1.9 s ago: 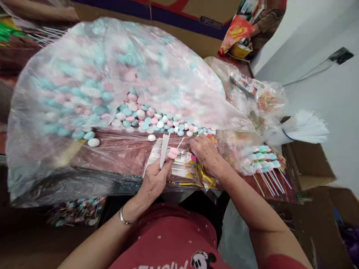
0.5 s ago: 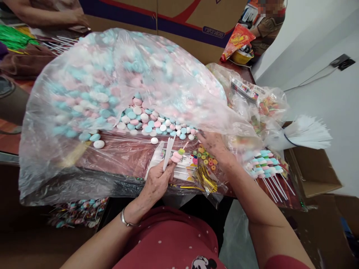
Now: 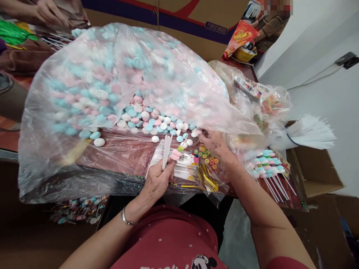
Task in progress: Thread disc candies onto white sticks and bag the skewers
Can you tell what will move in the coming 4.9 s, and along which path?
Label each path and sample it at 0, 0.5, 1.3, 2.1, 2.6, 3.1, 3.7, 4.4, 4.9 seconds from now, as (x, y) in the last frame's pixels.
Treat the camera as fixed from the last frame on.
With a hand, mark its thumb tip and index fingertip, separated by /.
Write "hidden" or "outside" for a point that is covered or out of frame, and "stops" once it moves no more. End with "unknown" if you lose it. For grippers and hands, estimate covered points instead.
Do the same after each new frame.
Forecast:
bunch of white sticks: (166, 152) (165, 152) (172, 151) (172, 152) (168, 152) (163, 152) (165, 151) (169, 153) (175, 155)
white and pink disc candies: hidden (189, 142) (193, 138) (187, 143) (184, 144) (178, 148) (181, 146) (184, 147) (188, 150)
left hand: (174, 162)/(175, 165) (175, 162)/(175, 164) (176, 162)/(177, 169) (177, 162)/(177, 168) (176, 161)/(174, 170) (173, 161)/(172, 171) (175, 161)/(175, 169) (177, 162)/(176, 173) (178, 164)/(178, 175)
right hand: (198, 134)/(195, 136) (189, 141)/(187, 144) (192, 137)/(194, 134) (189, 143)/(187, 140) (188, 147)/(180, 143) (183, 151)/(174, 142) (202, 149)/(200, 153) (200, 147)/(197, 143) (197, 142)/(195, 138)

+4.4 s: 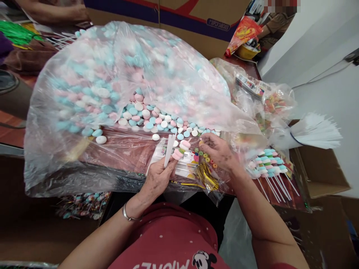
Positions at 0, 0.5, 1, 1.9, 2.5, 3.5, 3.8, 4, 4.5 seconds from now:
bunch of white sticks: (169, 151) (175, 153) (174, 151) (174, 151) (169, 150) (165, 150) (167, 150) (167, 150) (157, 149)
yellow ring candy: (201, 143) (196, 140) (198, 138) (196, 137) (189, 140) stops
right hand: (200, 145)/(197, 142) (197, 140)/(195, 136) (198, 139)/(197, 135) (201, 136)/(201, 134) (204, 139)/(200, 138) (213, 153)/(206, 153) (208, 154)/(204, 154) (204, 150)/(203, 153) (203, 153)/(199, 156)

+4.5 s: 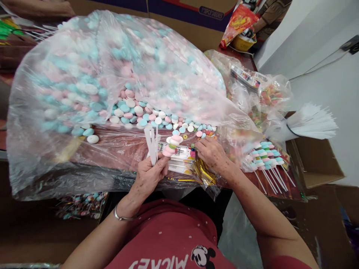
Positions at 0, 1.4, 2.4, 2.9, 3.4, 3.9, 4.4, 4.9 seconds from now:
bunch of white sticks: (152, 146) (167, 152) hidden hidden hidden (131, 147) (129, 145) (133, 144)
pink candy skewer: (171, 146) (178, 155) hidden hidden hidden (155, 143) (150, 141) (154, 142)
green ring candy: (172, 146) (179, 155) hidden hidden hidden (155, 145) (151, 142) (155, 143)
white and pink disc candies: (176, 140) (182, 152) hidden hidden hidden (157, 138) (153, 135) (157, 136)
left hand: (168, 157)/(168, 162) (174, 162)/(173, 171) unknown
right hand: (200, 148)/(197, 151) (187, 154)/(182, 149) (140, 187)/(132, 182) (91, 175)/(78, 170) (183, 145)/(177, 145) (182, 139)/(179, 140) (190, 125)/(185, 121) (182, 134)/(178, 135)

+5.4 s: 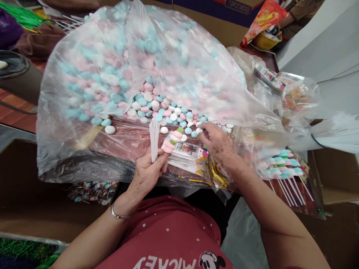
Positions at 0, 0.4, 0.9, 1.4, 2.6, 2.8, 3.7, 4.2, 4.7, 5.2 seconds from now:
bunch of white sticks: (154, 141) (156, 144) (156, 144) (166, 145) (168, 145) (167, 145) (166, 145) (165, 142) (165, 139) (158, 140)
pink candy skewer: (172, 141) (174, 142) (173, 143) (178, 145) (180, 145) (179, 144) (188, 144) (297, 160) (282, 159) hidden
green ring candy: (172, 142) (174, 142) (174, 143) (179, 146) (180, 147) (178, 147) (185, 149) hidden hidden hidden
white and pink disc candies: (176, 136) (177, 137) (177, 138) (183, 141) (183, 142) (182, 142) (188, 143) (297, 160) hidden hidden
green ring candy: (180, 130) (182, 131) (182, 132) (188, 135) (186, 138) (185, 139) hidden hidden hidden hidden
blue and white disc candies: hidden hidden hidden (200, 128) (189, 134) (187, 136) (194, 133) (316, 148) (291, 153) hidden
left hand: (168, 154)/(170, 157) (169, 154)/(171, 158) (169, 154)/(169, 163) (172, 156)/(174, 161) (174, 155)/(173, 165) (172, 155)/(172, 165) (182, 158)/(179, 165) (187, 155)/(184, 158) (185, 154)/(181, 154) (176, 140)/(180, 145)
right hand: (203, 131)/(198, 129) (197, 134)/(194, 135) (197, 135)/(194, 136) (197, 131)/(199, 128) (191, 137)/(184, 129) (189, 139)/(181, 131) (181, 154)/(187, 135) (285, 161)/(292, 143) (300, 163)/(297, 159) (211, 171)/(212, 157)

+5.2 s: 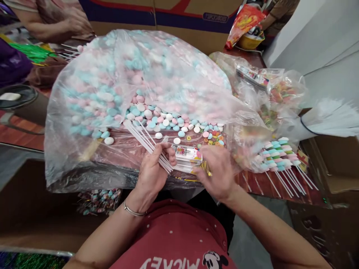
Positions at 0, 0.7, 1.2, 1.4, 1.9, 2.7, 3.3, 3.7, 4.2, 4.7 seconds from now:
bunch of white sticks: (148, 144) (150, 142) (151, 140) (153, 141) (158, 142) (163, 143) (151, 141) (148, 140) (151, 141) (163, 142)
white skewer stick: hidden hidden (160, 138) (166, 136) (172, 140) (177, 141) (184, 138) (189, 137) (183, 141) (183, 145)
left hand: (164, 142)/(169, 147) (165, 150)/(169, 154) (165, 148)/(165, 152) (167, 149)/(169, 154) (169, 155)/(169, 162) (171, 155)/(171, 159) (165, 148)/(165, 153) (163, 148)/(164, 153) (165, 148)/(166, 153) (173, 155)/(173, 163)
right hand: (199, 167)/(197, 154) (190, 142)/(184, 141) (185, 137)/(181, 135) (187, 132)/(179, 129) (190, 137)/(182, 136) (178, 138)/(179, 142) (199, 119)/(204, 124) (203, 121)/(208, 124) (201, 127)/(203, 128) (190, 136)/(188, 137)

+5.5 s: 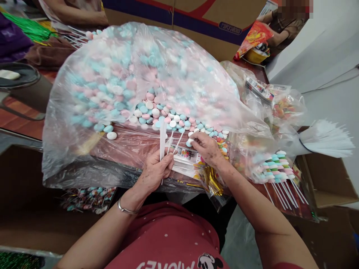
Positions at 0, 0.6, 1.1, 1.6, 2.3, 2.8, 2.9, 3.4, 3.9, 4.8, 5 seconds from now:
bunch of white sticks: (163, 142) (165, 144) (174, 145) (179, 147) (178, 147) (177, 146) (177, 146) (170, 143) (171, 144) (173, 145) (178, 147)
white skewer stick: (178, 143) (182, 143) (188, 147) (190, 149) (188, 149) (187, 150) (187, 150) (185, 145) (185, 147) (186, 146) (189, 150)
blue and white disc candies: (190, 141) (197, 137) (204, 134) (203, 138) (199, 139) (195, 142) (194, 143) (182, 150) (182, 150) (183, 150) (186, 153)
left hand: (177, 153)/(175, 153) (177, 154)/(177, 155) (180, 158)/(181, 160) (181, 159)/(182, 163) (180, 159)/(182, 163) (180, 160)/(179, 166) (180, 160)/(179, 165) (178, 157)/(177, 160) (178, 158)/(178, 159) (178, 159)/(178, 164) (180, 161)/(180, 166)
right hand: (192, 142)/(189, 140) (189, 145)/(186, 146) (203, 134)/(206, 132) (204, 137)/(207, 135) (199, 142)/(199, 137) (197, 145)/(193, 140) (196, 146)/(191, 141) (202, 138)/(195, 135) (206, 141)/(201, 142) (206, 151)/(203, 154) (208, 147)/(204, 148)

